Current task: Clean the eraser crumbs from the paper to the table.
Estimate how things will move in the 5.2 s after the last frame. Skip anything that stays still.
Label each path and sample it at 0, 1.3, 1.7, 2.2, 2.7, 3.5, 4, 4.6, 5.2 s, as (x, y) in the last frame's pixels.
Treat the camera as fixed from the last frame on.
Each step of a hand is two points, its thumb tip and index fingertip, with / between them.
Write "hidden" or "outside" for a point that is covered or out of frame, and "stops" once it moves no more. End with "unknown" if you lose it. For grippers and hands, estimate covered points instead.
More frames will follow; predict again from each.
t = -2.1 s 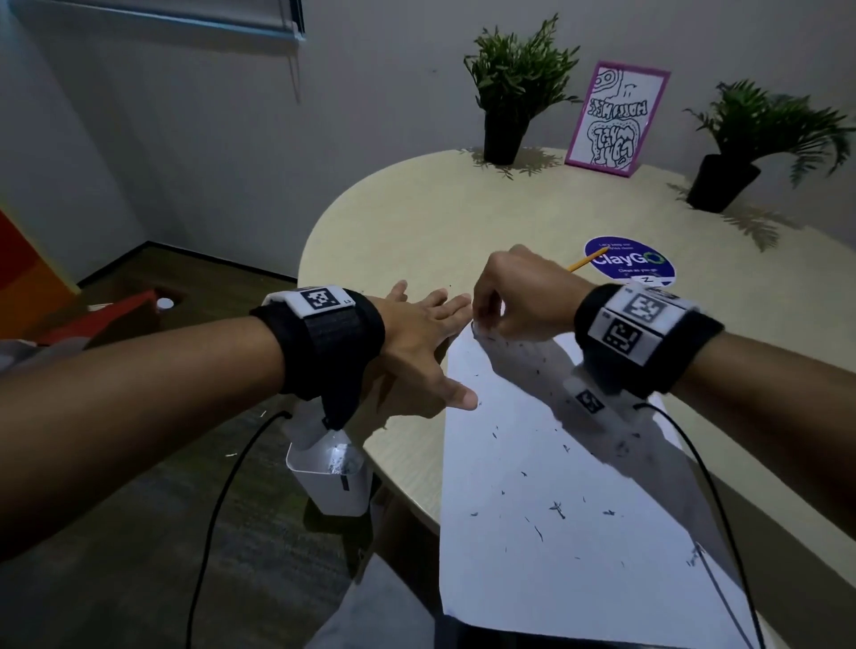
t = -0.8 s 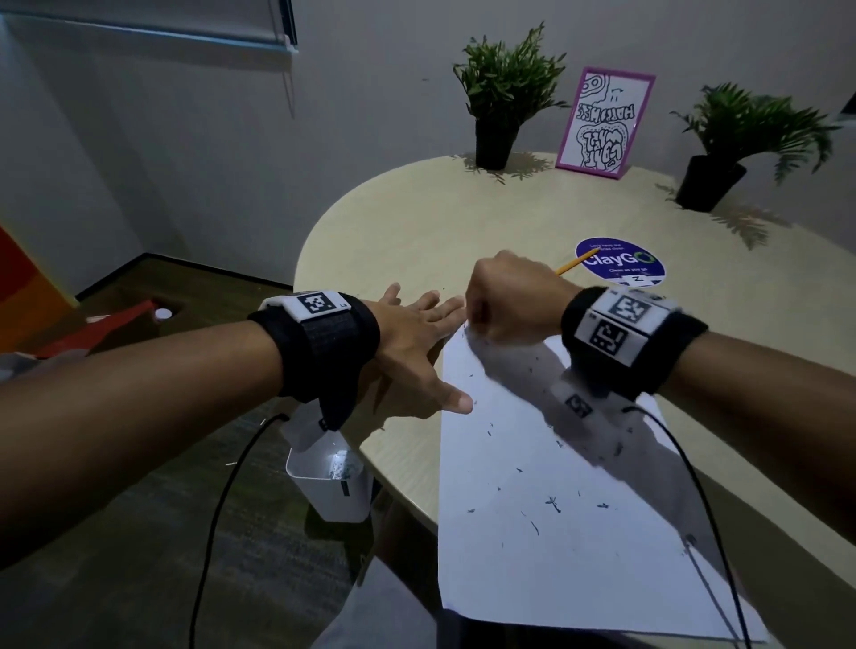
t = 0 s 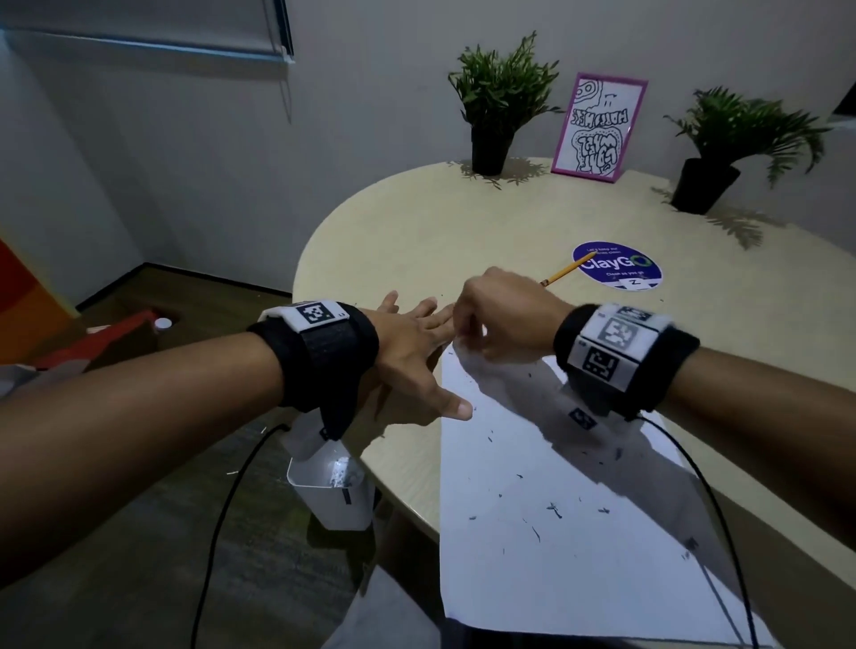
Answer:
white sheet of paper: (568, 490) (568, 490) (568, 490) (568, 490) (568, 490) (568, 490) (568, 490) (579, 476) (584, 477)
left hand: (469, 410)/(473, 319) (468, 400)/(485, 325) (468, 404)/(484, 324) (471, 399)/(477, 321) (472, 403)/(481, 319) (469, 404)/(481, 319) (471, 404)/(482, 317) (486, 391)/(477, 326) (486, 398)/(508, 297)
right hand: (467, 345)/(469, 352) (478, 345)/(495, 341) (488, 337)/(498, 335) (470, 368)/(487, 369) (491, 328)/(502, 329) (473, 354)/(488, 355) (494, 326)/(507, 327) (494, 341)/(509, 339) (495, 339)/(510, 341)

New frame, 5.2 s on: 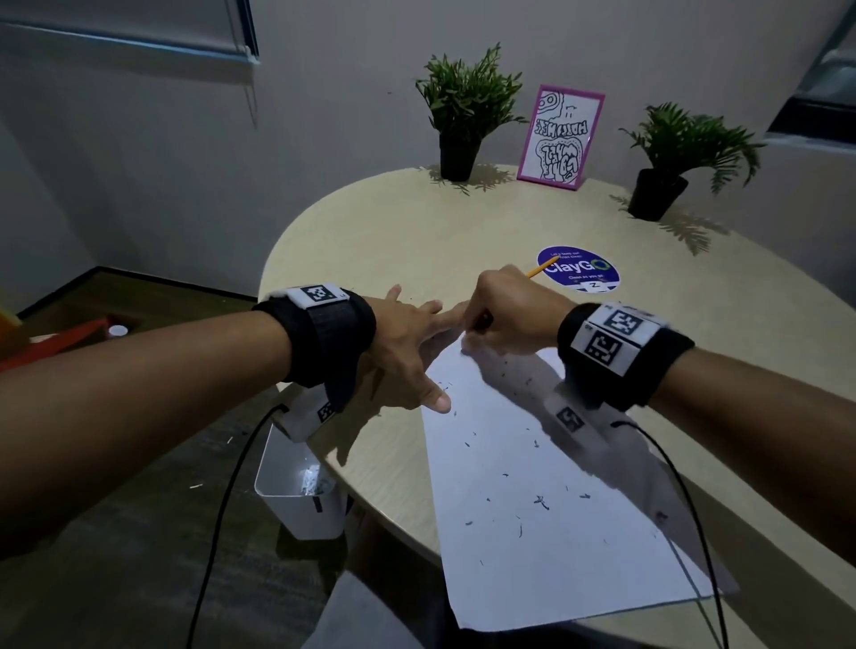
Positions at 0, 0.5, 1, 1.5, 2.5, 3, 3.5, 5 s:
left hand: (454, 400)/(476, 301) (452, 404)/(472, 306) (452, 400)/(474, 306) (455, 405)/(471, 296) (457, 406)/(474, 300) (455, 404)/(472, 297) (455, 405)/(473, 295) (473, 403)/(507, 323)
right hand: (463, 342)/(478, 344) (466, 341)/(473, 343) (451, 370)/(470, 368) (477, 321)/(499, 326) (477, 338)/(497, 341) (476, 342)/(489, 341) (483, 346)/(504, 347) (491, 354)/(506, 351)

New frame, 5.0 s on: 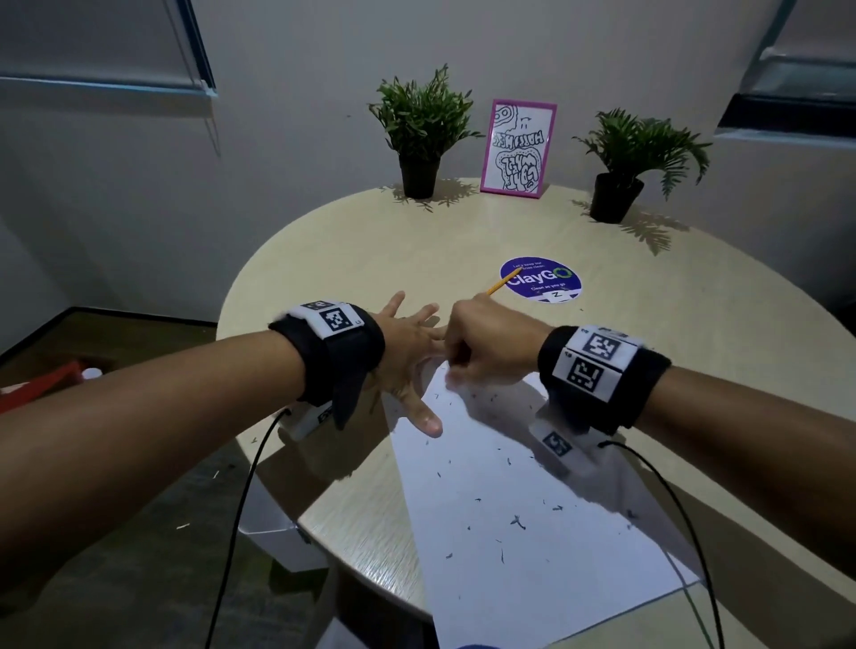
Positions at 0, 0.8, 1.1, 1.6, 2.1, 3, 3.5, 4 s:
right hand: (451, 377)/(467, 372) (442, 378)/(461, 377) (447, 375)/(462, 371) (451, 395)/(463, 393) (464, 355)/(482, 351) (461, 388)/(480, 386) (466, 374)/(484, 375) (470, 347)/(487, 343)

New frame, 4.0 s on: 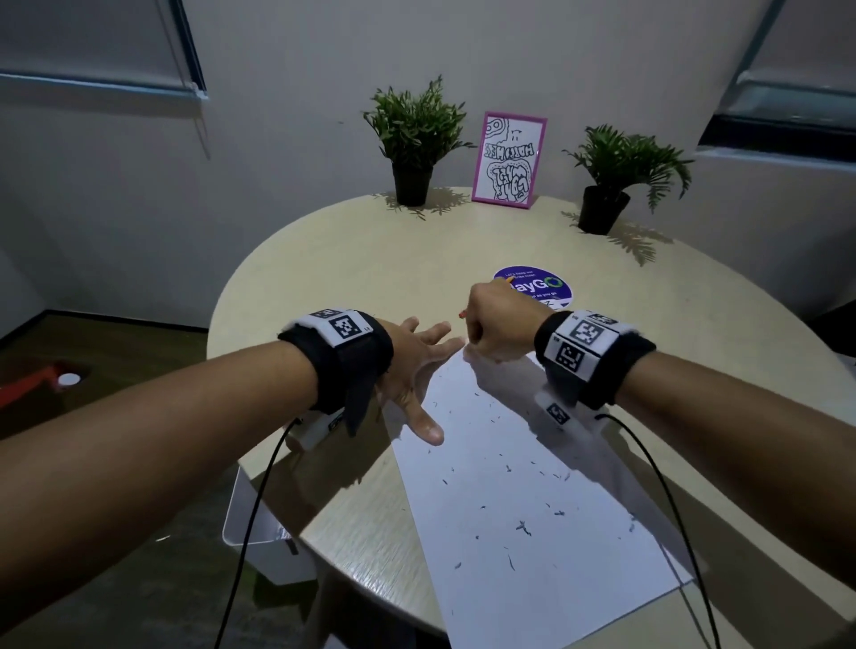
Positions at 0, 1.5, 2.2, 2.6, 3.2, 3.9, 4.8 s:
left hand: (437, 440)/(458, 337) (455, 414)/(469, 332) (449, 418)/(461, 356) (447, 416)/(469, 345) (445, 416)/(467, 352) (443, 421)/(467, 372) (457, 435)/(474, 355)
right hand: (464, 354)/(481, 350) (483, 344)/(490, 342) (474, 373)/(486, 371) (481, 354)/(491, 354) (471, 365)/(483, 365) (466, 379)/(476, 377) (481, 374)/(493, 368)

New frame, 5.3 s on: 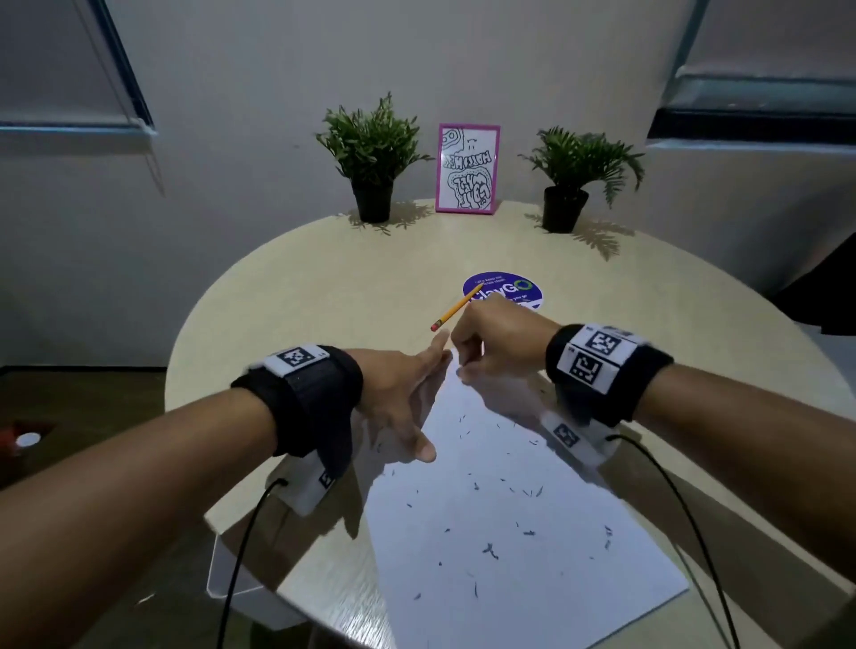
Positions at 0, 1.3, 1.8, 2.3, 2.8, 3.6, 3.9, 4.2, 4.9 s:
white sheet of paper: (498, 508) (498, 508) (498, 508) (498, 508) (498, 508) (498, 508) (498, 508) (489, 513) (414, 513)
left hand: (437, 450)/(447, 336) (434, 455)/(452, 361) (432, 460)/(451, 371) (438, 463)/(458, 352) (434, 460)/(457, 351) (427, 465)/(458, 374) (431, 469)/(464, 363) (419, 470)/(467, 372) (484, 438)/(464, 373)
right hand: (464, 375)/(472, 369) (457, 401)/(457, 392) (454, 402)/(463, 398) (466, 389)/(478, 385) (478, 375)/(494, 370) (472, 383)/(480, 380) (484, 371)/(494, 366) (474, 387)/(481, 383) (482, 392)/(492, 383)

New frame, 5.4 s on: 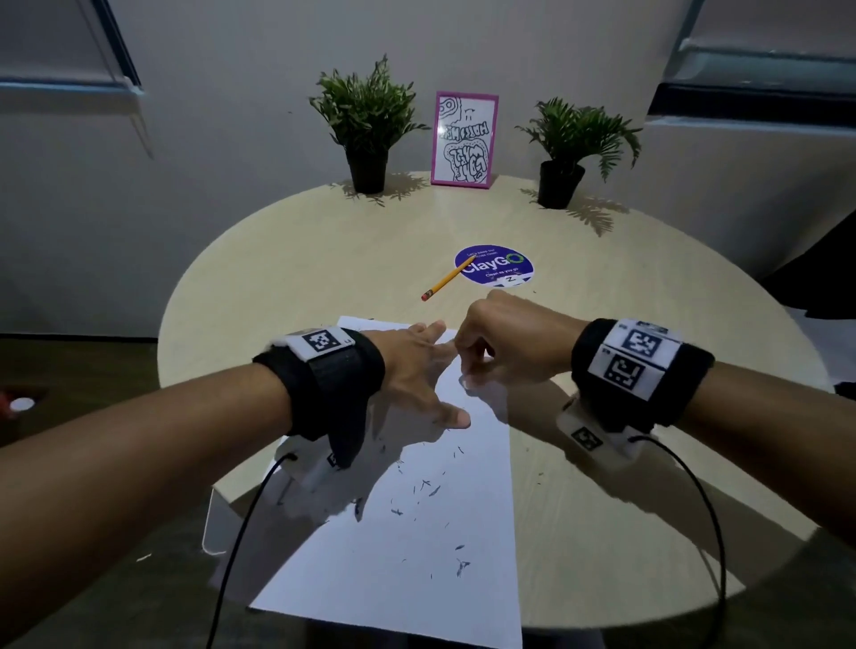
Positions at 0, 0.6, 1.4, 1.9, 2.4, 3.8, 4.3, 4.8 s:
white sheet of paper: (408, 468) (408, 468) (408, 468) (402, 471) (417, 441) (418, 438) (418, 438) (385, 455)
left hand: (467, 419)/(466, 347) (467, 422)/(465, 340) (468, 421)/(461, 333) (465, 432)/(462, 340) (454, 426)/(469, 336) (452, 427)/(457, 364) (451, 431)/(457, 327) (420, 454)/(456, 338)
right hand: (465, 382)/(475, 376) (464, 363)/(474, 360) (470, 346)/(470, 343) (462, 377)/(468, 373) (467, 347)/(470, 345) (446, 373)/(452, 375) (464, 387)/(468, 383) (501, 345)/(503, 340)

